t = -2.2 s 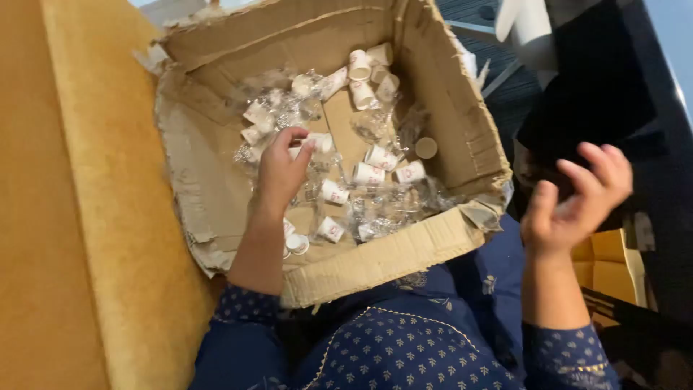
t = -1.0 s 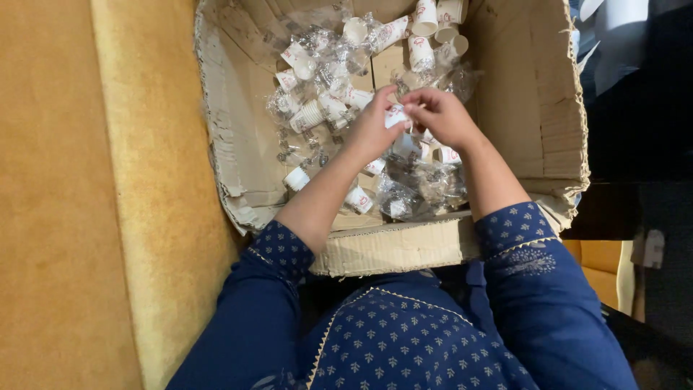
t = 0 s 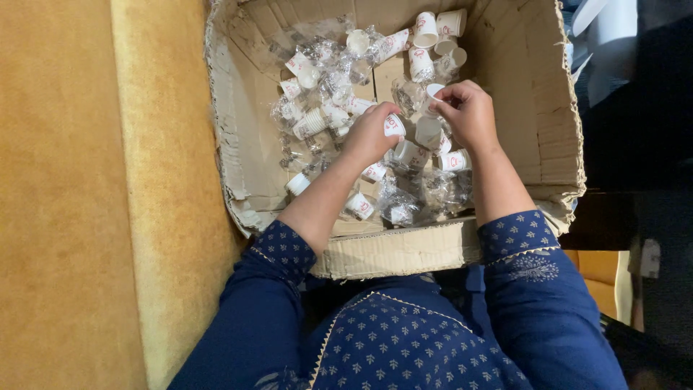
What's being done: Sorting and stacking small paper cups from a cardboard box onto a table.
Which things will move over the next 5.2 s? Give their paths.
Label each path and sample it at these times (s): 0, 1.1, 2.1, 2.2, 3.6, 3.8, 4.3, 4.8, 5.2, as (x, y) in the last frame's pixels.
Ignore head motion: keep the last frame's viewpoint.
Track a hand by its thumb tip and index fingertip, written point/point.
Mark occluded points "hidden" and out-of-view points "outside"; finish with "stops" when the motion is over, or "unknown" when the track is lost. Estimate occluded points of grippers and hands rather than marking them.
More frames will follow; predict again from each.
stack of white paper cups: (393, 127) (405, 126) (392, 123) (392, 126) (442, 105) (437, 107) (420, 127) (452, 133) (451, 135)
white paper cup: (375, 172) (375, 172) (375, 172) (375, 172) (413, 152) (398, 140) (413, 125) hidden hidden
white paper cup: (409, 155) (409, 155) (409, 155) (409, 155) (409, 155) (409, 155) (409, 155) (418, 183) (419, 184)
left hand: (399, 139)/(396, 110) (406, 137)/(404, 109) (395, 133)/(388, 107) (396, 137)/(389, 111) (411, 158)/(412, 137) (405, 137)/(393, 117) (414, 123)/(416, 113) (412, 188)/(412, 190) (418, 191)/(417, 180)
right hand: (432, 109)/(438, 99) (446, 132)/(449, 115) (421, 146)/(406, 134) (420, 142)/(410, 136) (429, 109)/(443, 98) (425, 120)/(448, 86) (411, 146)/(408, 102) (440, 141)/(457, 121) (440, 143)/(456, 124)

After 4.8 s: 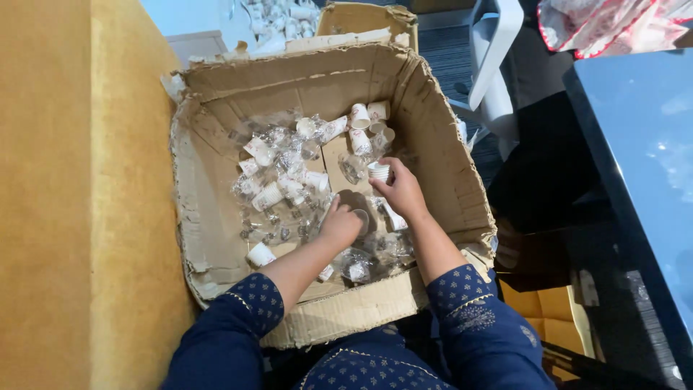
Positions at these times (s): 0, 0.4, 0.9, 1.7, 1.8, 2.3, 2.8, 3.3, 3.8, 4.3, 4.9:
stack of white paper cups: (379, 173) (378, 175) (361, 193) (377, 185) (378, 185) (380, 189) (374, 197) (368, 209) (390, 174) stops
white paper cup: (358, 221) (359, 221) (354, 186) hidden hidden hidden hidden hidden hidden hidden hidden
white paper cup: hidden hidden (358, 231) (363, 234) (363, 234) (358, 237) (354, 200) (364, 209) hidden hidden hidden
white paper cup: hidden hidden hidden hidden hidden hidden hidden hidden (294, 164) (297, 165) (316, 167)
left hand: (354, 226)/(354, 228) (360, 229)/(357, 218) (355, 190)/(351, 193) (355, 245)/(356, 234) (353, 240)/(358, 224) (355, 236)/(359, 221) (352, 194)/(345, 197) (365, 203)/(361, 202) (308, 177)/(278, 158) (301, 168)/(292, 160) (330, 178)/(309, 153)
right hand: (370, 181)/(381, 163) (370, 183)/(381, 165) (357, 210)/(360, 169) (370, 193)/(381, 175) (371, 194)/(380, 177) (371, 197)/(381, 181) (371, 209)/(374, 182) (364, 223)/(359, 185) (381, 184)/(392, 162) stops

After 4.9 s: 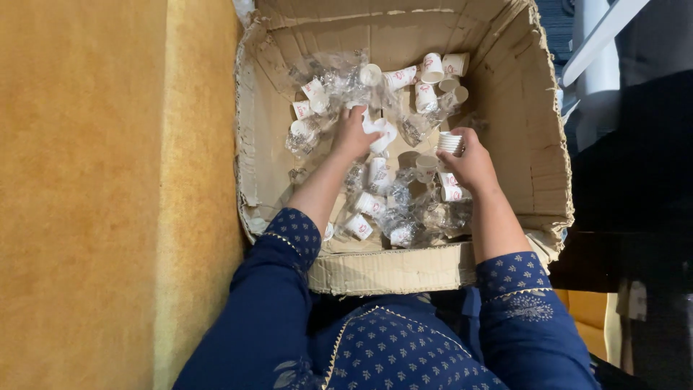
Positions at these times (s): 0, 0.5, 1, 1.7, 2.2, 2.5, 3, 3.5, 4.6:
stack of white paper cups: (450, 144) (453, 139) (417, 150) (426, 143) (427, 145) (425, 145) (414, 150) (413, 152) (434, 132)
white paper cup: (369, 124) (394, 98) (411, 126) hidden hidden hidden hidden hidden hidden
white paper cup: hidden hidden (321, 149) (338, 143) (350, 140) (357, 137) (385, 141) (389, 123) hidden
white paper cup: hidden hidden (346, 143) (346, 143) (346, 143) hidden hidden hidden (366, 125)
left hand: (380, 137)/(365, 108) (400, 110)/(394, 75) (411, 120)/(404, 115) (319, 142)/(312, 133) (334, 156)/(330, 148) (362, 150)/(356, 131) (385, 146)/(388, 135) (394, 129)/(384, 124) (364, 146)/(359, 121)
right hand: (438, 152)/(455, 133) (440, 150)/(457, 128) (412, 166)/(435, 110) (417, 156)/(429, 128) (418, 159)/(430, 130) (417, 160)/(428, 133) (410, 162)/(421, 127) (407, 163)/(415, 133) (420, 145)/(441, 115)

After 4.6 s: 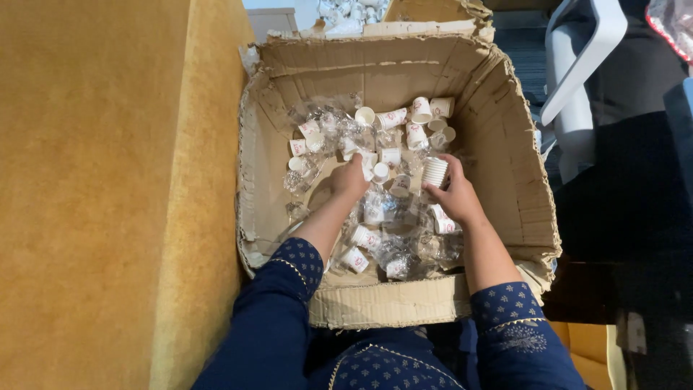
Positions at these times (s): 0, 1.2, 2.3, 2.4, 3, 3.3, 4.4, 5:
stack of white paper cups: (435, 172) (415, 181) (442, 171) (449, 169) (456, 173) (444, 179) outside outside
white paper cup: (367, 166) (413, 167) hidden hidden hidden hidden hidden hidden
white paper cup with red print: hidden hidden hidden hidden (417, 163) (410, 141) (516, 190) outside
left hand: (366, 185)/(359, 161) (409, 180)/(412, 163) (348, 167)/(346, 157) (391, 177)/(395, 172) (404, 161)/(406, 155) (392, 142)/(404, 127) (507, 193)/(517, 176) outside
right hand: (423, 185)/(440, 156) (412, 206)/(419, 156) (428, 189)/(452, 154) (433, 185)/(461, 153) (441, 188)/(474, 153) (433, 200)/(459, 158) outside outside

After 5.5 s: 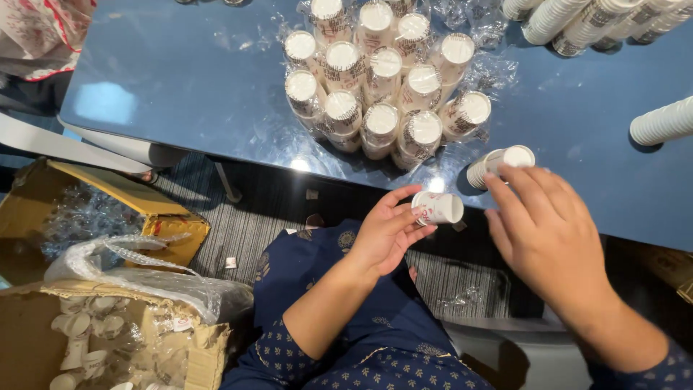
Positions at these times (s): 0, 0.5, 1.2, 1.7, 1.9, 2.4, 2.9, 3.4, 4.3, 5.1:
stack of white paper cups: (493, 168) (493, 168) (493, 168) (493, 168) (493, 168) (505, 175) (508, 168) (494, 165) (491, 152) (472, 143)
white paper cup with red print: (437, 208) (433, 227) (441, 213) (504, 201) (571, 191) (554, 158) (520, 164) (503, 161) hidden hidden
white paper cup with red print: (512, 161) (554, 178) (509, 157) (509, 157) (509, 157) hidden hidden hidden hidden hidden
left hand: (418, 210)/(420, 190) (417, 227)/(421, 206) (439, 216)/(443, 197) (497, 217)/(494, 170) (496, 208)/(474, 154) (508, 197)/(496, 151) (487, 182)/(481, 145) (492, 193)/(468, 139) (150, 340)/(120, 342) (190, 266)/(167, 254)
right hand: (492, 213)/(491, 176) (556, 201)/(628, 183) (488, 195)/(521, 172) (488, 220)/(523, 194) (559, 214)/(625, 191) (544, 164)/(589, 148) (482, 172)/(538, 149) (511, 189)/(535, 138) (473, 166)/(490, 150) (446, 158)/(482, 128)

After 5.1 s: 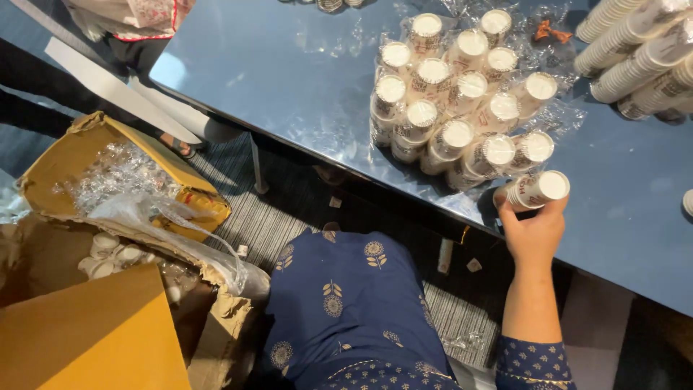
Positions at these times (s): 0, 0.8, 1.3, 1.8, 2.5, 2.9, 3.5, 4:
stack of white paper cups: (533, 192) (536, 193) (556, 203) (566, 193) (531, 201) (530, 192) (535, 189) (537, 186)
white paper cup: hidden (274, 320) (579, 201) (573, 190) hidden hidden hidden hidden
white paper cup: hidden hidden hidden hidden hidden hidden (307, 271) (542, 255)
left hand: (215, 249)/(196, 233) (280, 324)/(257, 294) (566, 229)/(599, 193) (566, 207)/(592, 175) (194, 280)/(174, 265) (188, 312)/(161, 296) (330, 282)/(305, 250) (556, 288)/(547, 232)
right hand: (502, 200)/(547, 179) (502, 199)/(545, 182) (508, 204)/(537, 182) (533, 194)/(579, 172) (503, 207)/(565, 175) (503, 197)/(544, 172) stops

